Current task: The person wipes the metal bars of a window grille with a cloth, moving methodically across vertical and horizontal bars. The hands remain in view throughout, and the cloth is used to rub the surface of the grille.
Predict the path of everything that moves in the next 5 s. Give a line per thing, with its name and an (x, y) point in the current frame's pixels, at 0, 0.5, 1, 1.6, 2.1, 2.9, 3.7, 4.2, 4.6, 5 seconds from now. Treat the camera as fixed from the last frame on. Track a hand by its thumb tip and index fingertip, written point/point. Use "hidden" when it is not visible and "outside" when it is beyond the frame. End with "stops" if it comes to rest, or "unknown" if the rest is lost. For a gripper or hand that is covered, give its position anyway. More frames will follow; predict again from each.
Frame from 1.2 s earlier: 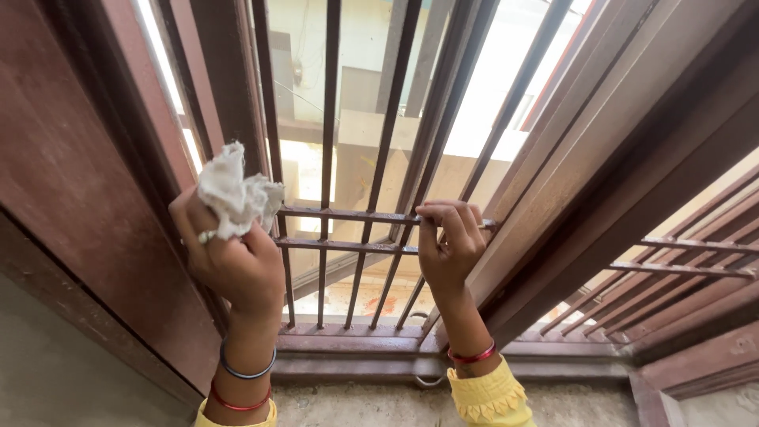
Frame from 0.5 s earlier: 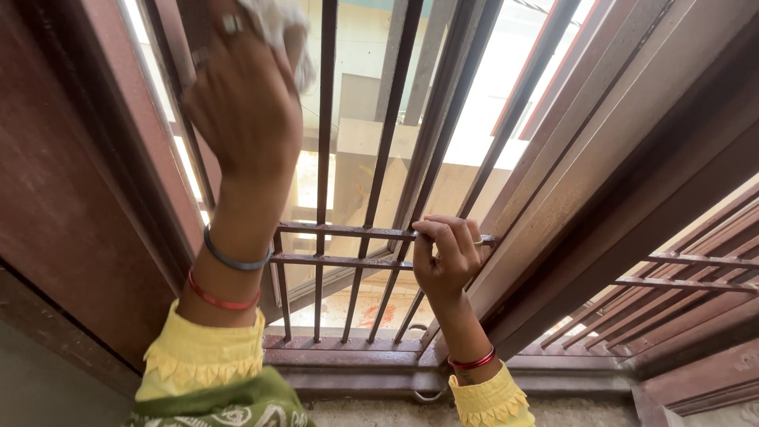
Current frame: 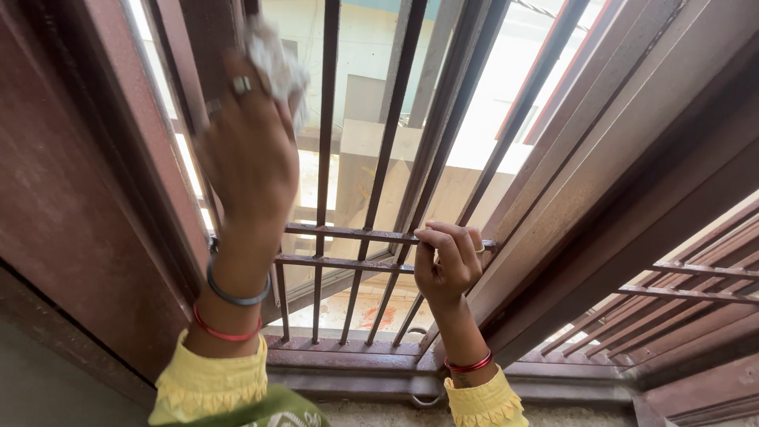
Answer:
white cleaning cloth: (275, 69) (277, 191) (236, 208) (114, 57) (184, 164) hidden (244, 212) (250, 227) (388, 246) (472, 257)
left hand: (273, 82)/(241, 58) (271, 200)/(261, 183) (242, 239)/(214, 200) (281, 248)/(261, 220) (292, 272)/(279, 258) (281, 271)/(280, 254) (278, 274)/(276, 255) (276, 274)/(272, 253) (271, 275)/(280, 261) (278, 277)/(284, 258)
right hand: (429, 229)/(422, 231) (435, 220)/(424, 223) (241, 245)/(233, 178) (128, 81)/(124, 46) (185, 178)/(184, 158) unknown

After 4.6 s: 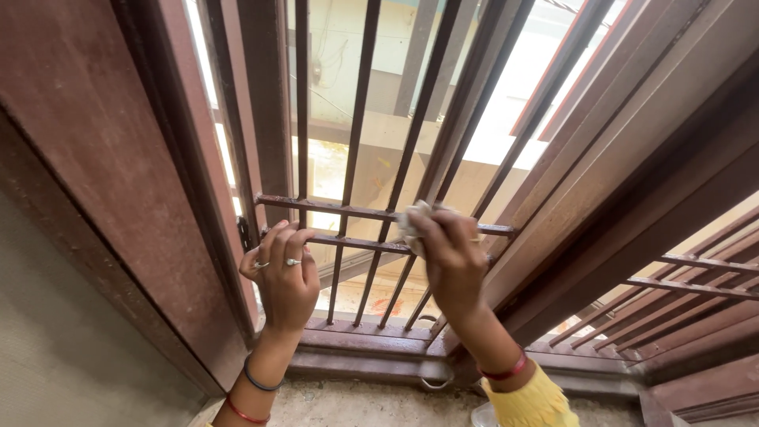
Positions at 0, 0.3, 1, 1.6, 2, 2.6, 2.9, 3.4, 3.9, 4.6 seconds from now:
white cleaning cloth: (416, 225) (496, 240) (274, 199) (414, 222) (494, 256) (360, 245) (278, 231) (364, 242) (477, 257) (547, 184)
left hand: (304, 248)/(314, 235) (310, 250)/(318, 232) (328, 261)/(328, 237) (319, 253)/(333, 232) (321, 255)/(335, 228) (336, 291)/(328, 262) (345, 290)/(338, 268) (343, 267)/(341, 264) (351, 263)/(349, 257) (350, 265)/(350, 259)
right hand: (411, 225)/(413, 212) (489, 240)/(492, 226) (282, 205)/(274, 190) (408, 226)/(414, 213) (500, 257)/(501, 239) (358, 255)/(348, 246) (284, 245)/(268, 233) (360, 252)/(355, 242) (484, 267)/(483, 256) (544, 172)/(553, 175)

